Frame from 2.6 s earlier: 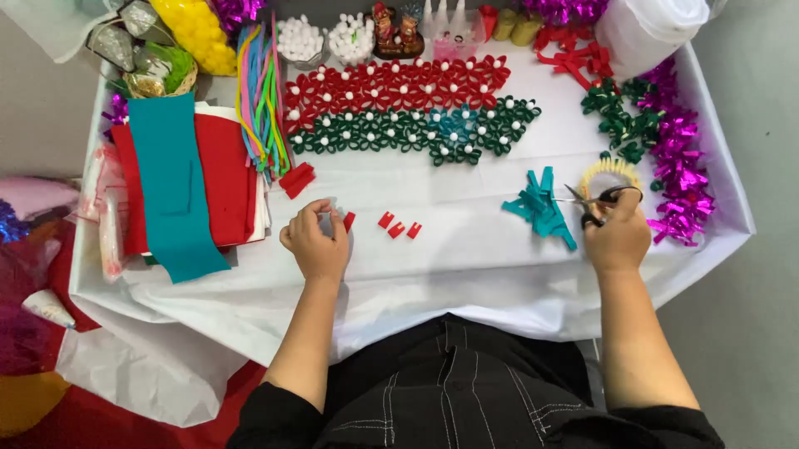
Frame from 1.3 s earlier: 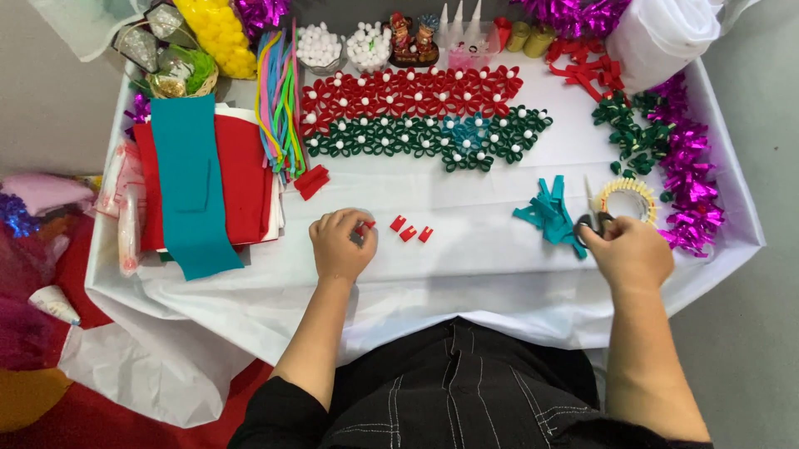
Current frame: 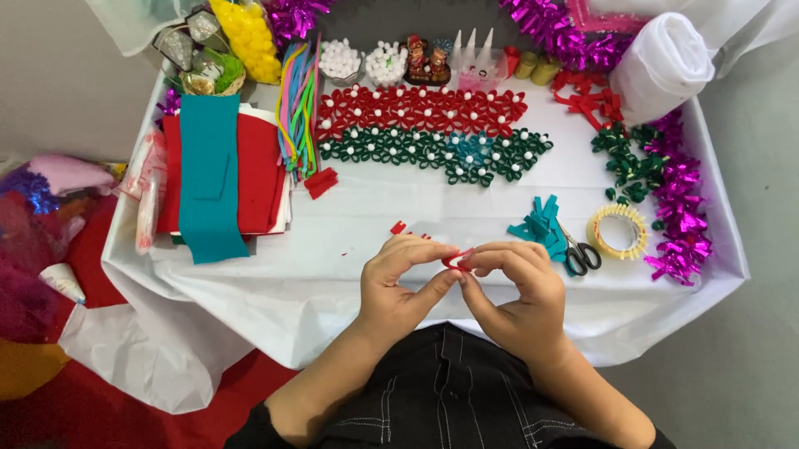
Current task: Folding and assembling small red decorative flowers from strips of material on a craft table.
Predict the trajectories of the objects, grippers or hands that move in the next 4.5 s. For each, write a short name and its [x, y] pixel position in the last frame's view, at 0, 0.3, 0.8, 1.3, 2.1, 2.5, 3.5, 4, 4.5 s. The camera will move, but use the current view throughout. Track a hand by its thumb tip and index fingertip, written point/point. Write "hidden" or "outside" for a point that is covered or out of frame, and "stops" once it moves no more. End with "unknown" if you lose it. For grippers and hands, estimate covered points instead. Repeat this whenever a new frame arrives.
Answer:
folded red felt petal: [457, 261] [462, 268] [463, 272] [421, 263] [445, 303] [416, 277] [434, 290] [458, 301] [460, 304]
small yellow tape piece: hidden hidden hidden hidden hidden [472, 333] [467, 295] [483, 320] [473, 314]
left hand: [461, 272]/[455, 250] [463, 273]/[461, 263] [468, 278]/[465, 267] [421, 263]/[425, 262] [440, 299]/[443, 302] [412, 275]/[418, 273] [432, 290]/[433, 287] [466, 305]/[463, 293] [471, 309]/[469, 297]
right hand: [458, 267]/[464, 270] [471, 265]/[481, 268] [473, 272]/[472, 274] [632, 260]/[627, 271] [627, 251]/[623, 258] [483, 340]/[486, 351] [475, 299]/[470, 305] [488, 322]/[492, 326] [471, 310]/[485, 316]

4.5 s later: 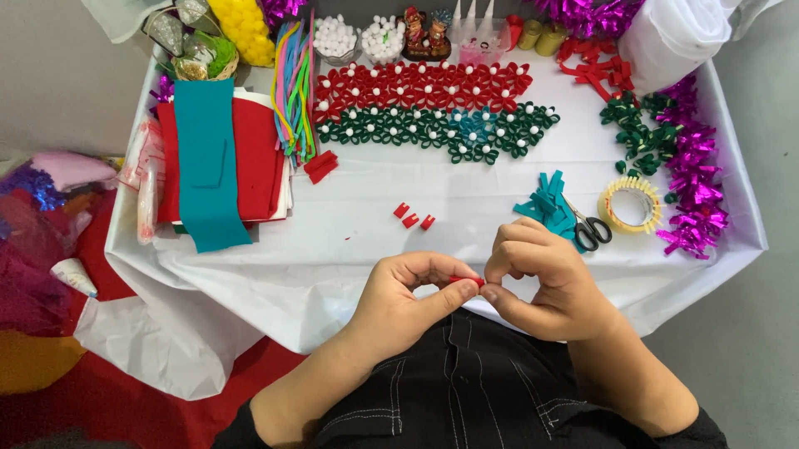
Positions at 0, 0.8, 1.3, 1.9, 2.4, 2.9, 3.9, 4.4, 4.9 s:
folded red felt petal: [467, 282] [469, 276] [462, 286] [455, 301] [468, 314] [434, 275] [392, 204] stops
left hand: [479, 286]/[477, 274] [481, 282]/[479, 267] [474, 288]/[474, 286] [475, 302]/[470, 307] [486, 322]/[482, 306] [453, 275]/[446, 276] [345, 191]/[345, 184] [324, 179]/[323, 173] [320, 180]/[316, 173]
right hand: [478, 287]/[493, 293] [488, 282]/[502, 270] [486, 288]/[492, 288] [478, 301]/[497, 295] [475, 321]/[511, 269] [488, 279]/[503, 274] [594, 246]/[604, 252] [643, 238]/[656, 246] [686, 232]/[700, 241]

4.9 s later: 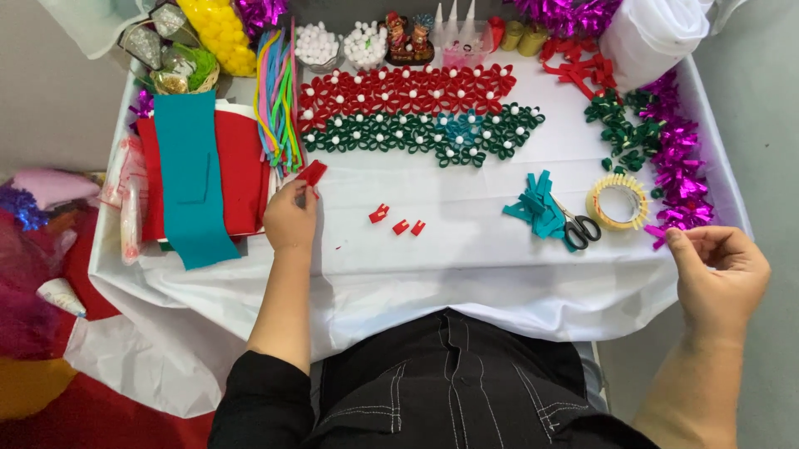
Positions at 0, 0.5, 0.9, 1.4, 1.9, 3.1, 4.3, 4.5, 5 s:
red felt strip: hidden hidden hidden [308, 176] [337, 181] [449, 242] [460, 260] stops
small yellow tape piece: hidden hidden hidden hidden [622, 198] [497, 207] [517, 215] [519, 217] [519, 223]
left hand: [307, 189]/[303, 183] [299, 188]/[300, 182] [293, 189]/[290, 186] [304, 187]/[303, 185] [324, 190]/[319, 185] [455, 265]/[450, 233] [475, 269]/[469, 250] [471, 263]/[466, 249] [471, 264]/[465, 251]
right hand: [673, 228]/[687, 237] [658, 238]/[664, 239] [635, 223]/[633, 231] [636, 228]/[638, 232] [627, 201]/[624, 206] [453, 279]/[502, 217] [473, 262]/[522, 224] stops

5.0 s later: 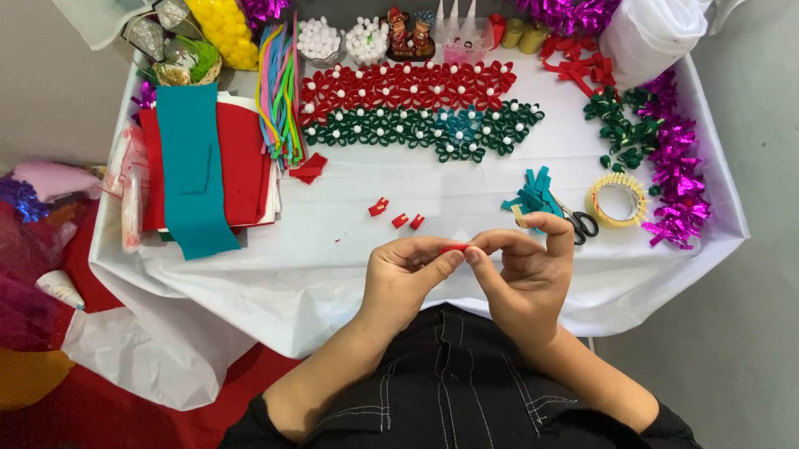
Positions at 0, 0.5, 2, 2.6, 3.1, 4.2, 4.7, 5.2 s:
red felt strip: [453, 248] [452, 256] [450, 261] [446, 261] [443, 263] [449, 280] [444, 264] [459, 249]
small yellow tape piece: [517, 213] [478, 267] [471, 263] hidden hidden hidden hidden hidden
left hand: [469, 255]/[464, 241] [462, 259]/[458, 249] [467, 264]/[464, 259] [462, 260]/[455, 255] [457, 259]/[456, 261] [464, 280]/[459, 274] [458, 270]/[449, 262] [446, 250]/[441, 238]
right hand: [467, 254]/[521, 220] [494, 271]/[486, 267] [473, 265]/[473, 250] [466, 260]/[469, 257] [466, 255]/[466, 251] [457, 282]/[483, 242] [451, 270]/[460, 260] [467, 241]/[474, 250]

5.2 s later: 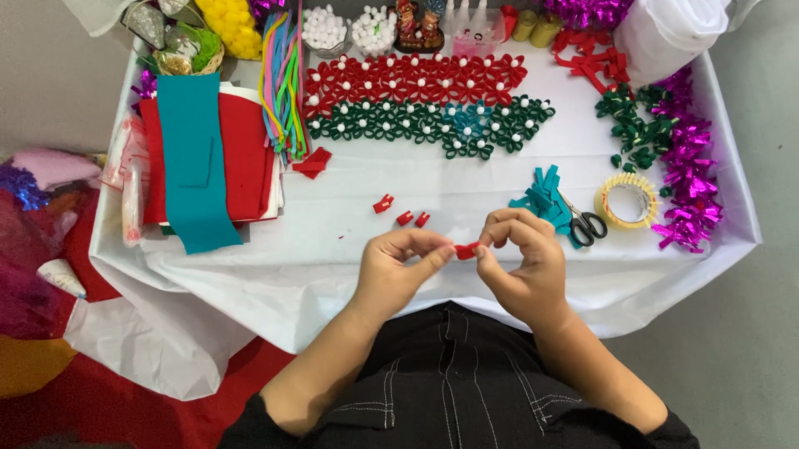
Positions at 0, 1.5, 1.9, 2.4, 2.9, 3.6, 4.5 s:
red felt strip: [467, 251] [434, 222] stops
small yellow tape piece: hidden hidden hidden hidden hidden [479, 249] [482, 279]
left hand: [454, 251]/[449, 238] [309, 189]/[297, 167] [314, 203]/[316, 188] [314, 204]/[316, 191] [314, 203]/[316, 190] [479, 250]/[483, 236] [478, 286]/[473, 274]
right hand: [476, 242]/[482, 252] [566, 224]/[568, 218] [688, 229]/[678, 214] [649, 226]/[644, 239] [657, 219]/[652, 225] [490, 256]/[489, 252] [492, 273]/[487, 279]

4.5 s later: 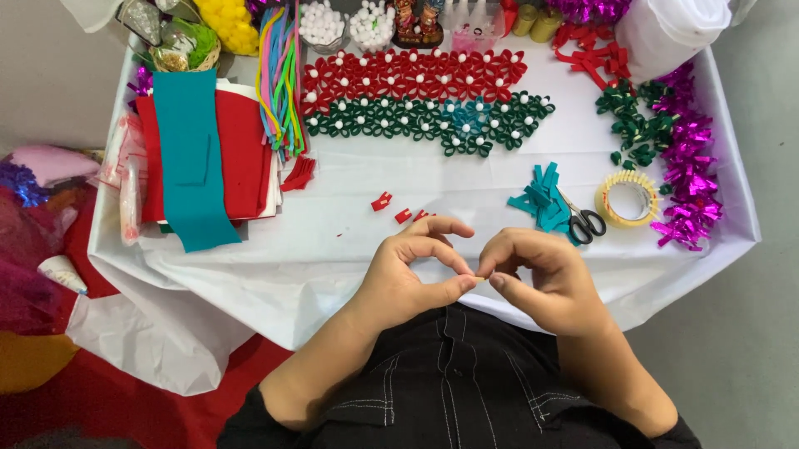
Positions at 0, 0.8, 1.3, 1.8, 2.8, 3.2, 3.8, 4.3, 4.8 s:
folded red felt petal: [383, 198] [383, 198] [383, 198] [395, 200] [422, 203] [451, 250] [463, 239] [455, 257] [452, 260]
folded red felt petal: [378, 205] [378, 205] [378, 205] [390, 205] [417, 207] [446, 253] [443, 248] [451, 257] [448, 260]
small yellow tape piece: [478, 279] [470, 277] [497, 253] [519, 233] [487, 235] [481, 219] [499, 208] [484, 209] [483, 205]
left hand: [474, 286]/[469, 274] [471, 289]/[464, 277] [472, 293]/[470, 270] [404, 224]/[402, 208] [429, 212]/[420, 193] [466, 263]/[451, 247] [448, 253]/[440, 240] [454, 267]/[445, 259] [452, 269]/[439, 264]
right hand: [488, 273]/[482, 280] [468, 278]/[469, 277] [472, 265]/[482, 268] [519, 234]/[524, 239] [498, 249]/[492, 236] [464, 264]/[485, 222] [479, 243]/[502, 214] [463, 259]/[485, 214] [460, 276]/[485, 209]

